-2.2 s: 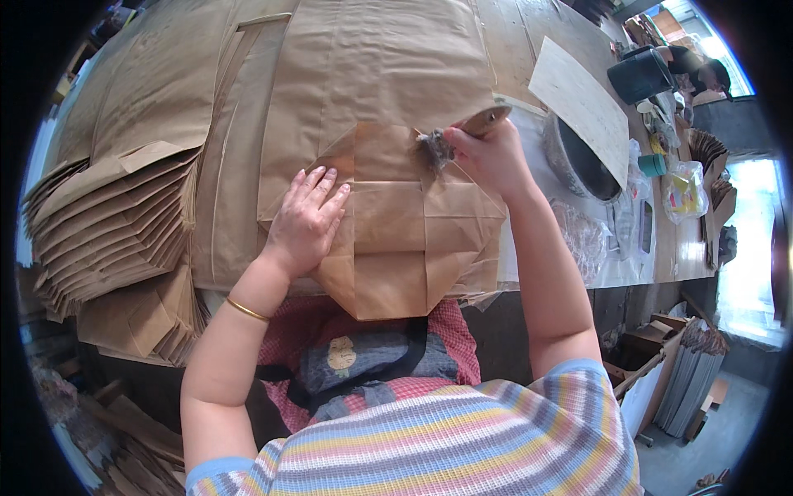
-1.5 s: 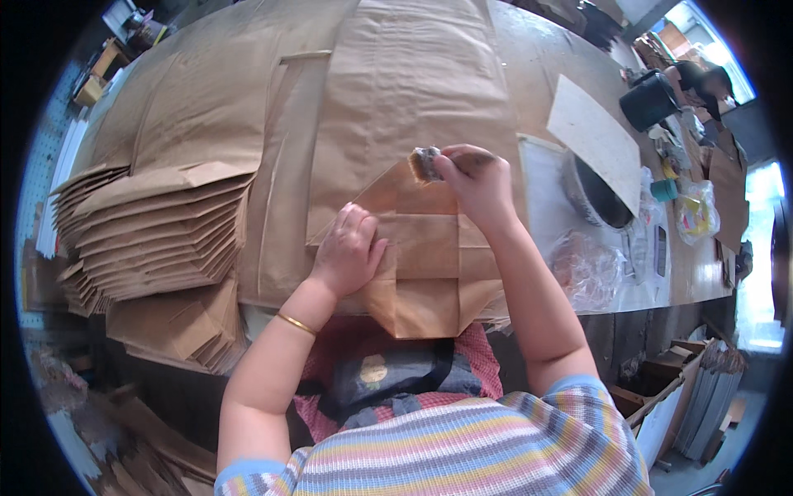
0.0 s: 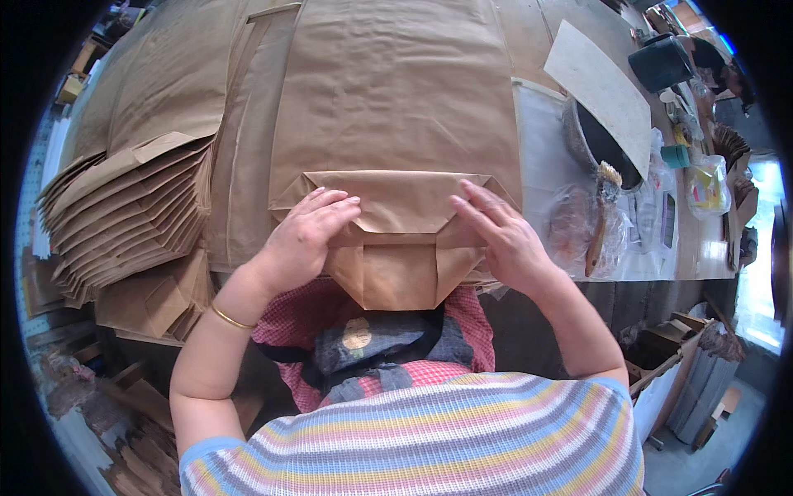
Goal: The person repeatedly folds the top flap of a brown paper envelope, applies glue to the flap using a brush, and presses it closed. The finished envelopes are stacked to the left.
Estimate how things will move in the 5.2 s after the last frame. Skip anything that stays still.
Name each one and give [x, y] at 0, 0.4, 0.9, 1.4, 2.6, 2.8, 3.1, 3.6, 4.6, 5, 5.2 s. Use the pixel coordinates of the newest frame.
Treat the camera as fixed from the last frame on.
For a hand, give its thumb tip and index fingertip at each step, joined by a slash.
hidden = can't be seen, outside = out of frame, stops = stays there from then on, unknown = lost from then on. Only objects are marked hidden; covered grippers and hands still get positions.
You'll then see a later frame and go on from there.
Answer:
brown paper envelope: [396, 134] [398, 133] [396, 128] [395, 116] [151, 101] [162, 101] [174, 76] stops
brown paper envelope: hidden hidden [402, 278] [402, 278] [375, 90] [384, 103] [390, 96] [389, 115] [398, 118] [405, 113] [398, 109]
left hand: [330, 235]/[354, 211] [330, 266]/[339, 255] [348, 194]/[329, 201] [377, 232]/[375, 187] [112, 185]/[123, 166] [114, 186]/[122, 150] [331, 177]/[321, 141] [306, 180]/[308, 176] [360, 154]/[343, 127] [335, 151]/[351, 142] [357, 131]/[360, 118]
right hand: [486, 244]/[463, 208] [469, 266]/[465, 249] [444, 204]/[464, 209] [409, 232]/[414, 184] [426, 234]/[421, 217] [445, 236]/[440, 213] [462, 181]/[474, 151] [474, 179]/[473, 179] [463, 165]/[463, 145] [354, 173]/[361, 176] [356, 200]/[366, 200]

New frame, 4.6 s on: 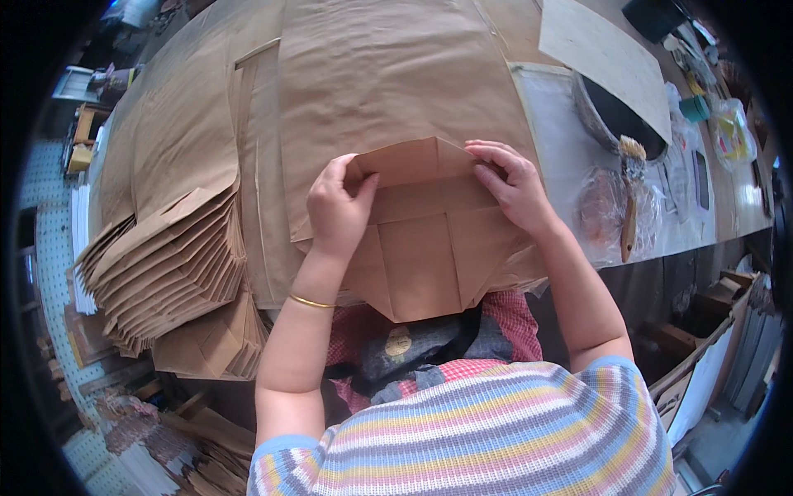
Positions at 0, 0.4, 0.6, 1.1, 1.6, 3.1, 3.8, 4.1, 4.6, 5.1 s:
wooden-handled glue brush: [629, 198] [629, 198] [629, 198] [629, 198] [629, 198] [664, 133] [473, 202] [415, 218] [532, 199] [468, 181]
brown paper envelope: [403, 136] [408, 130] [401, 126] [399, 135] [400, 130] [418, 104] [396, 133] [394, 136] stops
left hand: [375, 178]/[353, 156] [350, 181]/[365, 167] [369, 154]/[370, 139] [395, 180]/[395, 172] [354, 234]/[356, 197] [357, 279]/[360, 223] [397, 265]/[362, 164] [406, 267]/[374, 169] [389, 263]/[373, 200] [374, 240]/[363, 232]
right hand: [479, 168]/[476, 148] [371, 201]/[379, 202] [380, 226]/[389, 224] [479, 248]/[479, 221] [521, 210]/[500, 172] [660, 126]/[656, 129] [474, 182]/[470, 192] [405, 204]/[407, 210] [529, 190]/[527, 193] [476, 180]/[471, 171]

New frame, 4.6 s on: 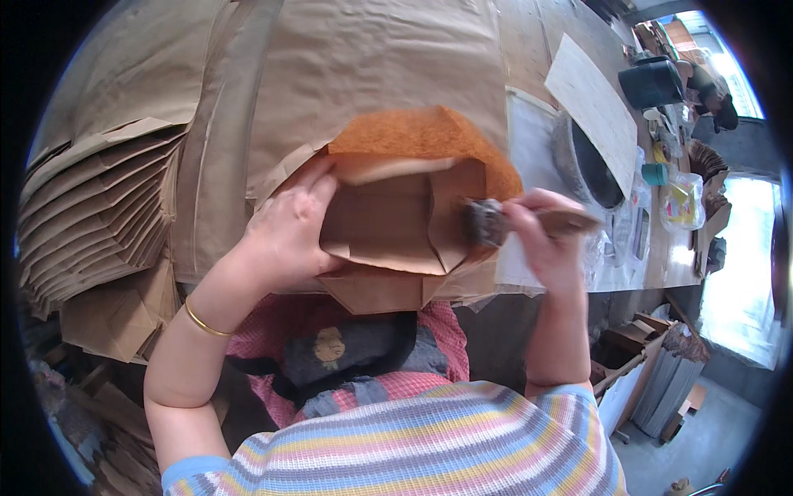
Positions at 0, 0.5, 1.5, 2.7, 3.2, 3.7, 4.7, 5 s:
wooden-handled glue brush: [523, 221] [463, 185] [504, 165] [419, 264] [430, 340] [393, 321] [469, 111] [403, 122]
left hand: [335, 253]/[333, 181] [325, 225]/[314, 214] [329, 179]/[329, 180] [332, 200]/[337, 152] [340, 196]/[341, 150] [339, 179]/[343, 151] [328, 189]/[340, 160] [330, 194]/[321, 171]
right hand: [509, 210]/[505, 212] [461, 187]/[457, 177] [528, 172]/[506, 169] [439, 252]/[424, 243] [427, 346]/[420, 332] [395, 332]/[383, 316] [456, 109]/[459, 115] [383, 119]/[386, 117]

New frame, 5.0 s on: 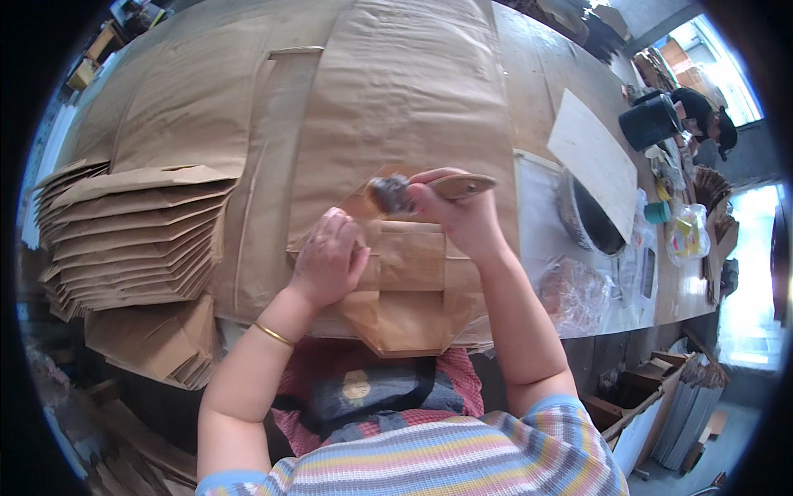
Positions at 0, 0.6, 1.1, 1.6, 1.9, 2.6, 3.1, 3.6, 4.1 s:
wooden-handled glue brush: [428, 190] [541, 262] [592, 281] stops
brown paper envelope: [403, 159] [403, 159] [415, 154] [408, 185] [408, 190] [408, 176] [407, 174] [411, 168] [349, 109]
brown paper envelope: hidden hidden hidden hidden hidden [420, 330] [420, 330] [420, 330] [447, 169]
left hand: [363, 250]/[356, 229] [356, 244]/[351, 232] [346, 207]/[347, 169] [335, 257]/[349, 238] [347, 290]/[368, 272] [354, 258]/[342, 261] [373, 229]/[340, 235] [386, 293]/[371, 222] [353, 205]/[346, 191]
right hand: [411, 187]/[413, 185] [537, 271]/[538, 245] [488, 246]/[498, 203] [480, 277]/[462, 249] [479, 304]/[458, 271] [458, 269]/[465, 266] [443, 242]/[462, 251] [416, 301]/[442, 240] [460, 291]/[458, 269]

